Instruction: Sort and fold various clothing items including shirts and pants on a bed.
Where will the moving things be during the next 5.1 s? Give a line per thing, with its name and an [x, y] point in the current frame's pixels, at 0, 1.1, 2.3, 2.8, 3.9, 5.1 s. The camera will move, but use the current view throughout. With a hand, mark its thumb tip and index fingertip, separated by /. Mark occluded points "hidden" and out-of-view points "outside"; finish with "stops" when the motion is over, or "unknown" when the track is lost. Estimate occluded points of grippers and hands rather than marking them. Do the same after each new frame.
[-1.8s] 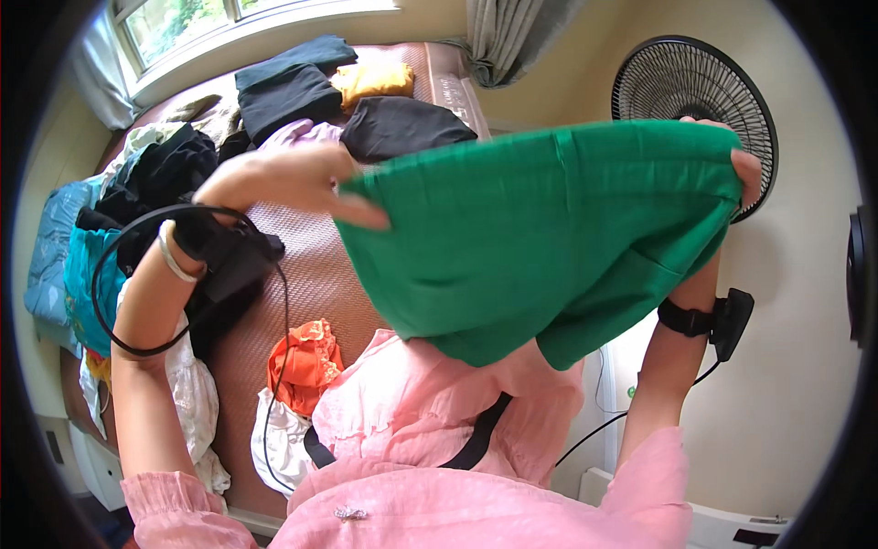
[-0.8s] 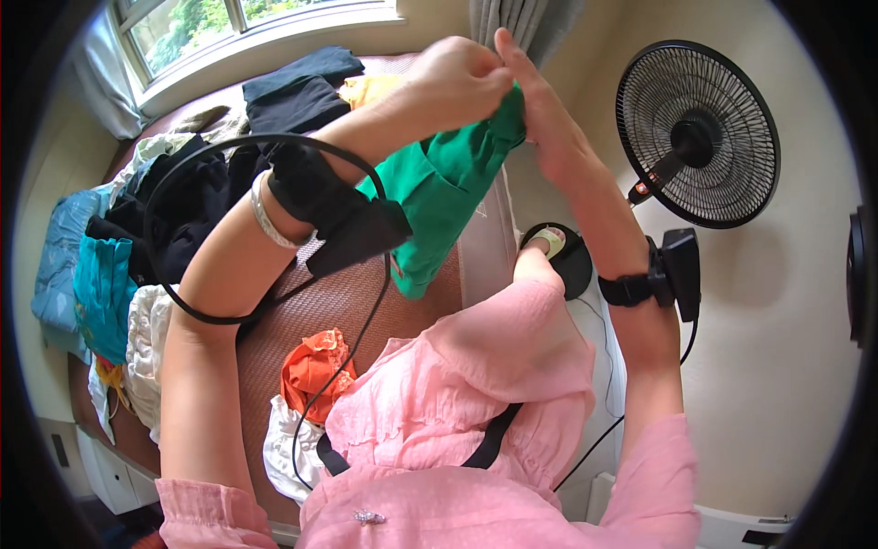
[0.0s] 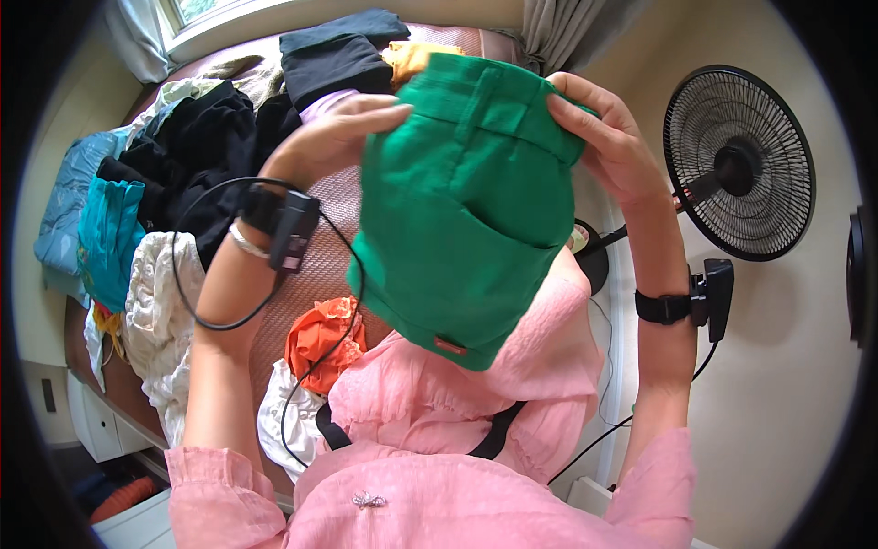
green shorts: [466, 209] [405, 219] [404, 212] [409, 221] stops
left hand: [401, 111]/[424, 128] [382, 222]/[361, 197] [348, 170]/[344, 152] [342, 255]/[305, 250] [340, 250]/[321, 255] [325, 244]/[293, 249]
right hand: [558, 102]/[535, 102] [478, 221]/[485, 191] [446, 211]/[442, 186] [346, 269]/[352, 234] [443, 224]/[449, 206] [344, 304]/[342, 271]

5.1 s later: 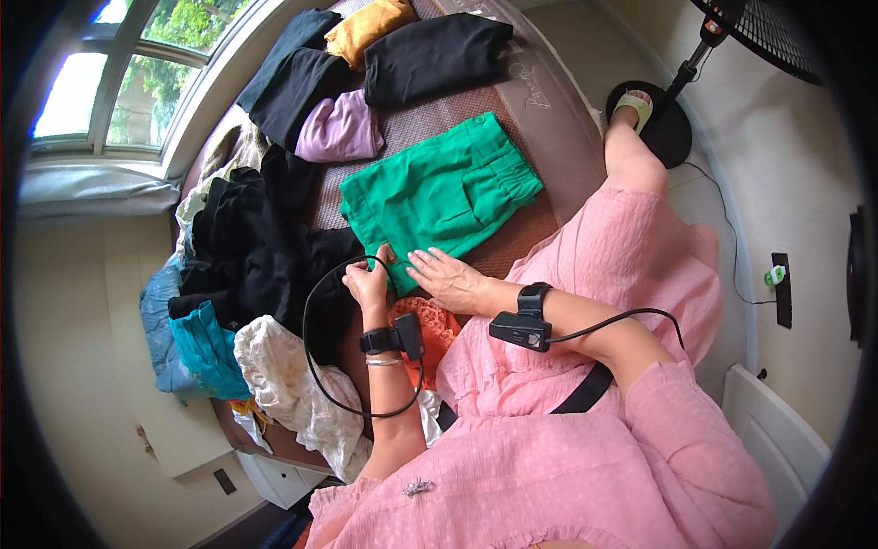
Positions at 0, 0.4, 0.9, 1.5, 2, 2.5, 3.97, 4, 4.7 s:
green shorts: [439, 196] [436, 197] [443, 191] [476, 168] [471, 158] [462, 156] stops
orange lace-trimmed garment: [429, 334] [429, 334] [429, 334] [429, 334] [429, 334] [429, 334] [406, 302] [416, 302] [420, 287]
left hand: [386, 249]/[363, 267] [376, 246]/[359, 263] [366, 237]/[367, 233] [438, 165]/[433, 150] [491, 138]/[466, 111] [359, 253]/[305, 259] [369, 318]/[387, 281] [372, 316]/[391, 278] [397, 371]/[372, 369]
right hand: [428, 296]/[411, 268] [419, 282]/[415, 272] [418, 274]/[414, 265] [478, 215]/[479, 224] [493, 211]/[491, 216] [480, 218]/[488, 249] [448, 313]/[436, 298] [450, 323]/[438, 305] [467, 221]/[458, 225]

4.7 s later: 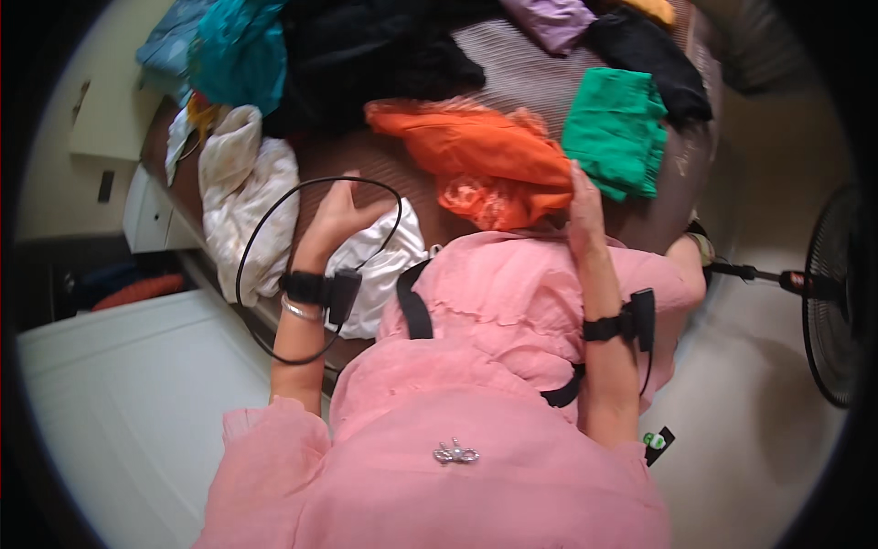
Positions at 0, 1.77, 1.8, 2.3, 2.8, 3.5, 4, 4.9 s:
orange lace-trimmed garment: [480, 162] [477, 315] stops
white camisole: [377, 261] [322, 205] stops
teal printed T-shirt: [239, 52] [239, 52] [239, 52] [239, 25] [611, 309] [618, 340] [583, 330] [706, 343]
left hand: [384, 202]/[358, 181] [268, 118]/[252, 96] [267, 91]/[240, 64] [235, 26]/[222, 19] [558, 288]/[568, 273] [583, 169]/[602, 168] [589, 209]/[597, 178] [755, 269]/[738, 234]
right hand: [572, 164]/[556, 159] [421, 229]/[416, 219] [438, 214]/[435, 206] [529, 185]/[525, 187] [602, 200]/[584, 178] [693, 386]/[648, 334] [647, 368]/[641, 358] [775, 451]/[782, 444]

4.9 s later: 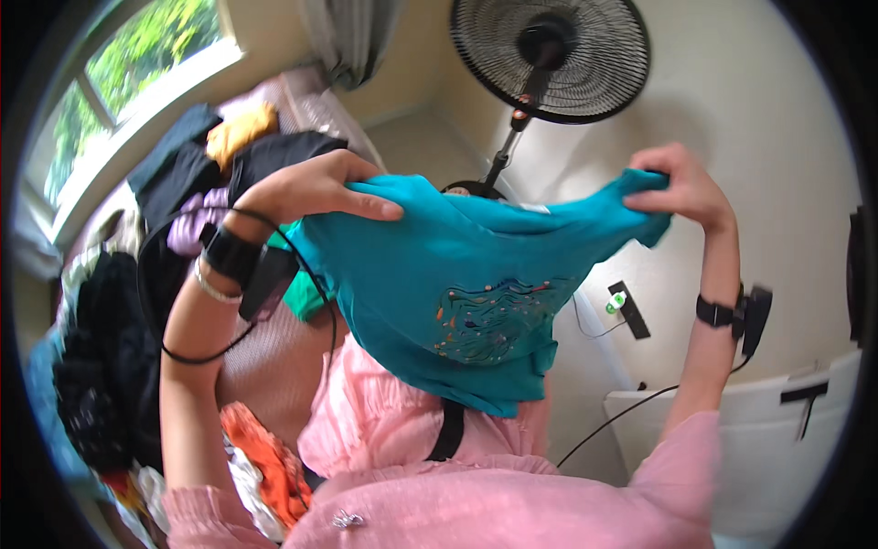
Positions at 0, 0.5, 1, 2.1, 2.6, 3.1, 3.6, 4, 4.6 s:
teal printed T-shirt: [466, 281] [520, 192] [720, 290] [535, 104] [457, 66] [503, 217] [392, 316] [399, 317] [416, 480]
left hand: [398, 220]/[386, 209] [374, 33]/[373, 17] unknown
right hand: [635, 206]/[634, 192] [697, 114]/[703, 108] outside outside outside unknown

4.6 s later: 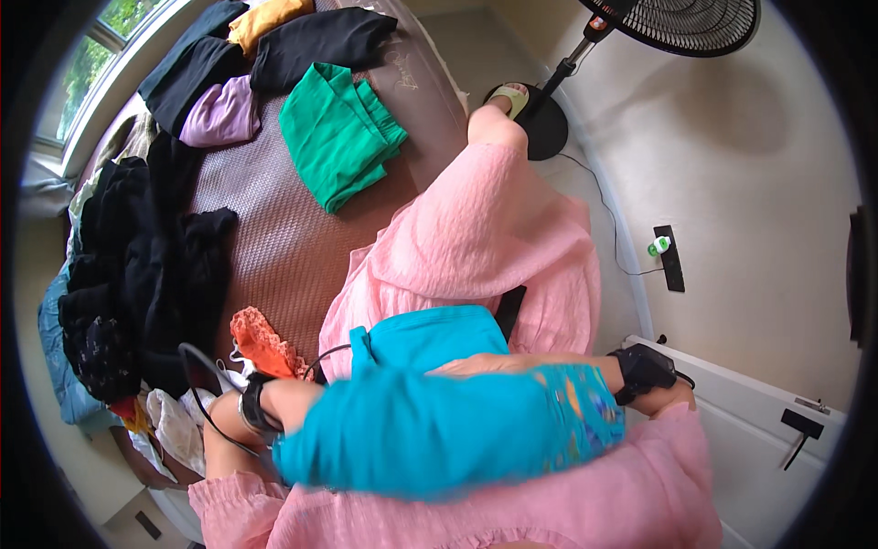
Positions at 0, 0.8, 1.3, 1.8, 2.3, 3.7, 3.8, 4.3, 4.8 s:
teal printed T-shirt: [446, 412] [456, 263] [430, 254] [360, 223] [301, 182] [230, 144] [213, 147] [223, 94] [223, 94]
folded lilac garment: [221, 114] [221, 114] [221, 114] [221, 114] [221, 114] [206, 74] [230, 106] [244, 121] [246, 128]
left hand: [406, 384]/[434, 368] [402, 367]/[406, 310] [357, 275]/[400, 248] [270, 258]/[336, 204] [269, 201]/[296, 178] [219, 138]/[231, 124] [229, 140]/[240, 131] [232, 118]/[207, 110] [247, 140]/[212, 145]
right hand: [454, 386]/[411, 396] [496, 303]/[442, 312] [501, 242]/[453, 247] [428, 196]/[417, 176] [354, 136]/[348, 144] [224, 78]/[225, 85] [237, 115]/[240, 120] [257, 133]/[265, 128] [273, 126]/[300, 135]

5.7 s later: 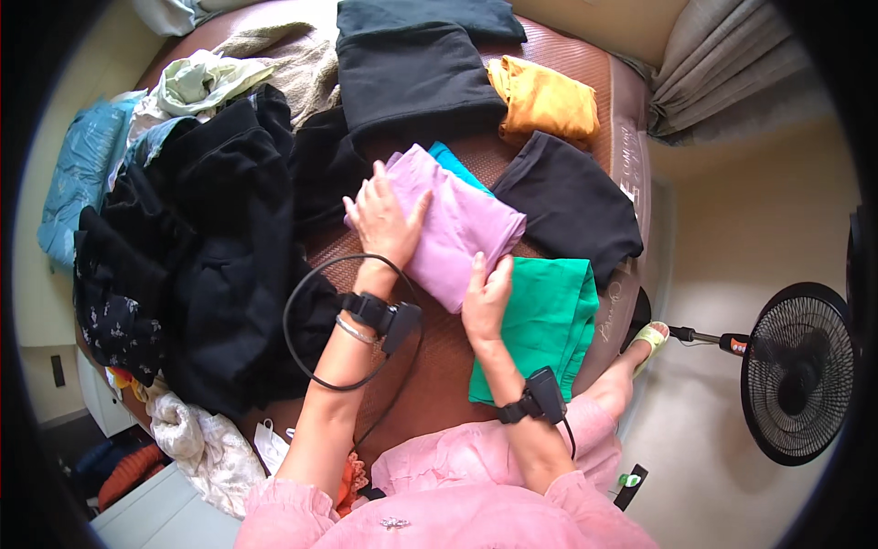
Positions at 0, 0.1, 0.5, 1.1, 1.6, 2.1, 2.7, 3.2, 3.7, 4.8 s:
folded lilac garment: [444, 226] [446, 232] [459, 224] [444, 196] stops
black floral garment: [121, 329] [121, 329] [121, 329] [121, 329] [110, 295] [292, 385] [370, 395] stops
folded black garment: hidden hidden hidden [144, 229] [144, 229] [144, 229] [132, 250] [171, 387] [297, 503] [305, 433]
left hand: [423, 194]/[389, 166] [413, 189]/[390, 170] [429, 182]/[418, 145] [433, 180]/[401, 146] [123, 323]/[118, 338] [387, 456]/[382, 452] [166, 317]/[128, 299] [195, 467]/[182, 445] [368, 520]/[382, 511] [256, 379]/[221, 375]
right hand: [481, 254]/[488, 255] [475, 264]/[483, 264] [483, 265]/[521, 248] [461, 222]/[480, 191] [552, 350]/[554, 333] [552, 351]/[551, 337] [550, 353]/[550, 342] [547, 355]/[546, 344] [553, 358]/[553, 345] [540, 338]/[589, 324]

